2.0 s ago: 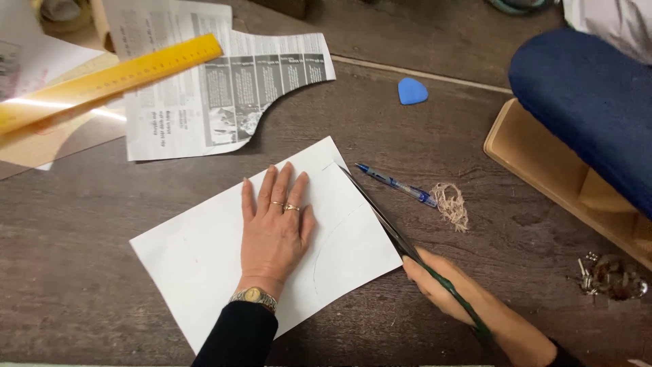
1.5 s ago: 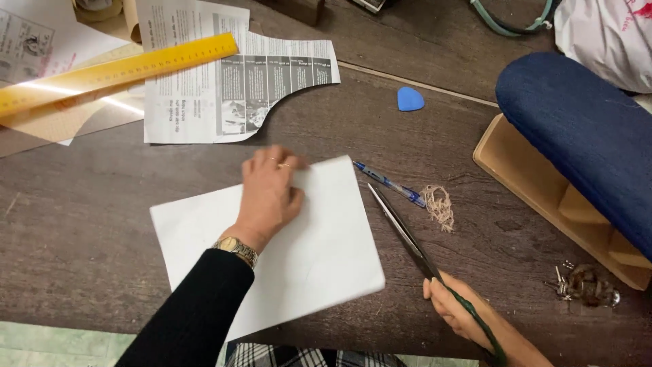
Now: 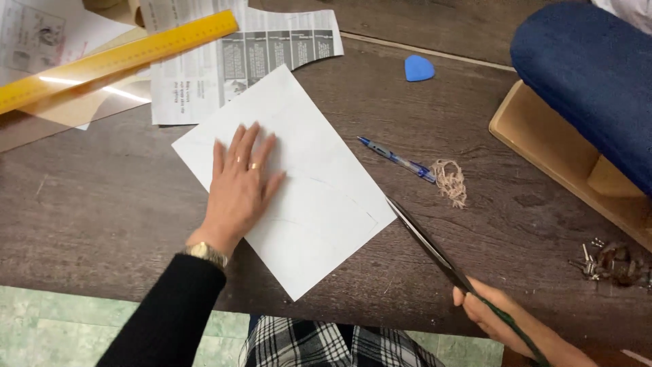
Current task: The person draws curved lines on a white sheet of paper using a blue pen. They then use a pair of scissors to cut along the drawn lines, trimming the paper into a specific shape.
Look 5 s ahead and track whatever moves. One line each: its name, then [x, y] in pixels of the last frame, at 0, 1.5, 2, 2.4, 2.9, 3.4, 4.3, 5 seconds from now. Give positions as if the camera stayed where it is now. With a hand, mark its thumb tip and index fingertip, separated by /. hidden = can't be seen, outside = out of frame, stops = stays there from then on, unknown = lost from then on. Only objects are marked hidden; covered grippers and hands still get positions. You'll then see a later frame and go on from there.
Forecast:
white sheet of paper with drawn curves: [286, 181] [291, 185] [293, 186] [290, 191] [304, 189] [303, 184] [302, 175] [301, 175]
large green-handled scissors: [461, 282] [459, 264] stops
left hand: [283, 172]/[271, 135] [310, 222]/[301, 192] [302, 221]/[300, 194] [299, 221]/[299, 195] [278, 218]/[277, 186] [223, 211]/[224, 189] [276, 212]/[280, 185] [269, 197]/[275, 185]
right hand: [463, 292]/[451, 306] [489, 290]/[448, 275] [466, 272]/[453, 288] [469, 272]/[450, 282] [449, 269]/[444, 277] [458, 270]/[441, 268] [450, 277]/[448, 270] [445, 278]/[447, 272]

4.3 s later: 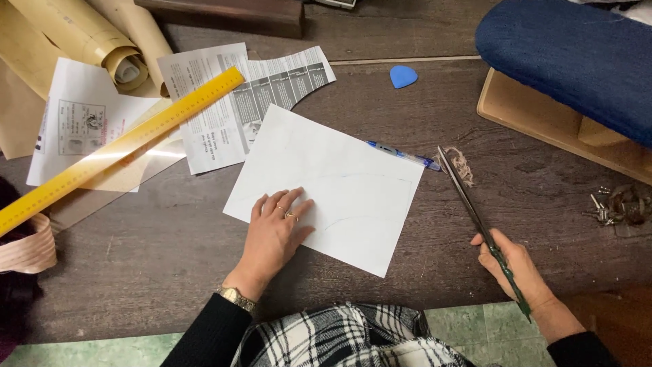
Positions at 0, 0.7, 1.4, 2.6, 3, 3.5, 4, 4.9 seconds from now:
large green-handled scissors: [486, 236] [484, 237] [484, 236] [483, 236] [481, 234] [482, 236] [498, 215] [503, 198]
left hand: [311, 227]/[309, 202] [302, 215]/[305, 203] [299, 220]/[301, 190] [295, 224]/[301, 191] [295, 222]/[301, 192] [296, 223]/[302, 191] [295, 224]/[302, 192] [263, 181]/[243, 151]
right hand: [478, 252]/[475, 247] [474, 254]/[474, 248] [473, 254]/[473, 247] [468, 250]/[474, 241] [469, 250]/[474, 242] [469, 250]/[474, 243] [491, 243]/[506, 222] [500, 223]/[520, 198]

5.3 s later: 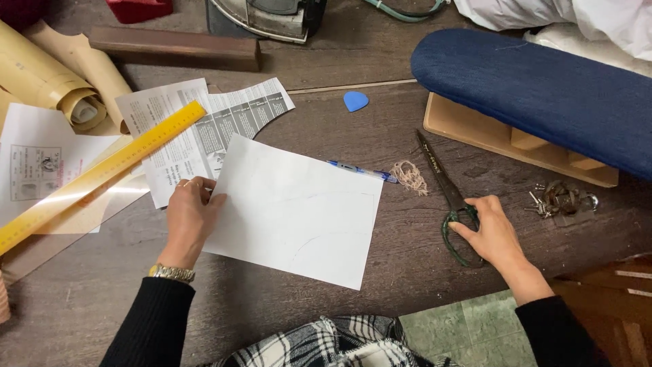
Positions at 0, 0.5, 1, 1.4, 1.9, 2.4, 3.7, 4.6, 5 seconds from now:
white sheet of paper with drawn curves: [291, 211] [282, 216] [247, 193] [308, 182] stops
blue ballpoint pen: [363, 170] [361, 170] [356, 130] [379, 146] [343, 150] [315, 141] [319, 142] stops
left hand: [220, 198]/[211, 188] [199, 207]/[200, 207] [199, 255]/[190, 254] [283, 244]/[277, 257] [272, 174]/[273, 157] stops
right hand: [453, 227]/[468, 203] [388, 190]/[380, 169] [360, 149]/[361, 128] [381, 155]/[371, 139] [346, 148]/[335, 145] [308, 141]/[302, 139] [310, 147]/[305, 147] [307, 148]/[303, 145] [311, 149]/[308, 149]

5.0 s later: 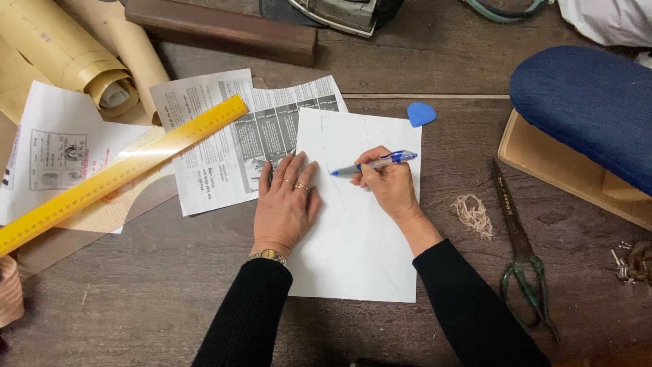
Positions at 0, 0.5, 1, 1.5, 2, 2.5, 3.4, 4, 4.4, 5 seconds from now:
blue ballpoint pen: [374, 164] [370, 141] [365, 136] [367, 142] [369, 147] [362, 130] [363, 124] [363, 132] [365, 142] [365, 148]
right hand: [362, 167]/[358, 166] [355, 140]/[352, 138] [351, 137]/[343, 131] [353, 144]/[345, 143] [354, 148]/[345, 148] [348, 133]/[342, 129] [349, 125]/[343, 123] [348, 134]/[343, 134] [350, 145]/[344, 146] [350, 149]/[345, 151]

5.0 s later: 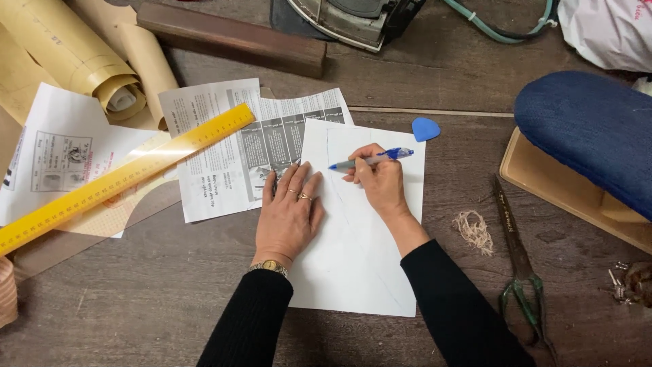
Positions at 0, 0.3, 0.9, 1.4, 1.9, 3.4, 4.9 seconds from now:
blue ballpoint pen: [371, 160] [371, 148] [371, 155] [371, 157] [375, 167] [387, 198] [402, 231]
right hand: [356, 160]/[351, 162] [355, 149]/[349, 150] [355, 157]/[350, 158] [356, 158]/[351, 159] [358, 170]/[353, 171] [370, 201]/[365, 202] [385, 238]/[379, 236]

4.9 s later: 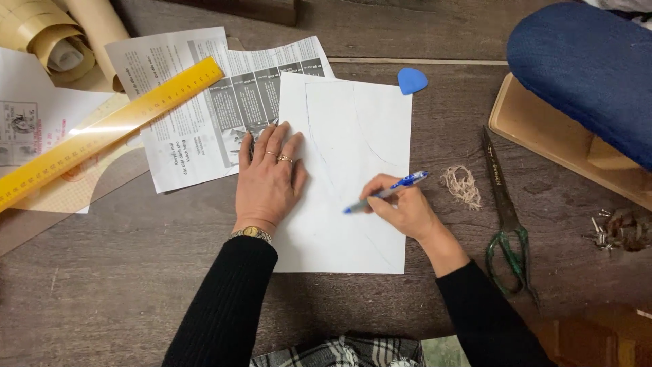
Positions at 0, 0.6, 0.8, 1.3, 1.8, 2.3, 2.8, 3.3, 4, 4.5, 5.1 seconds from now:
blue ballpoint pen: [386, 193] [396, 208] [390, 201] [398, 211] [393, 205] [400, 214] [402, 222] [404, 227] [408, 229] [408, 230] [404, 222]
right hand: [369, 201]/[362, 200] [382, 219]/[379, 219] [372, 209]/[366, 207] [380, 220]/[374, 217] [372, 211]/[365, 206] [383, 227]/[379, 226] [389, 235]/[383, 236] [390, 239]/[386, 239] [395, 243]/[389, 245] [393, 242]/[388, 243] [385, 233]/[379, 232]

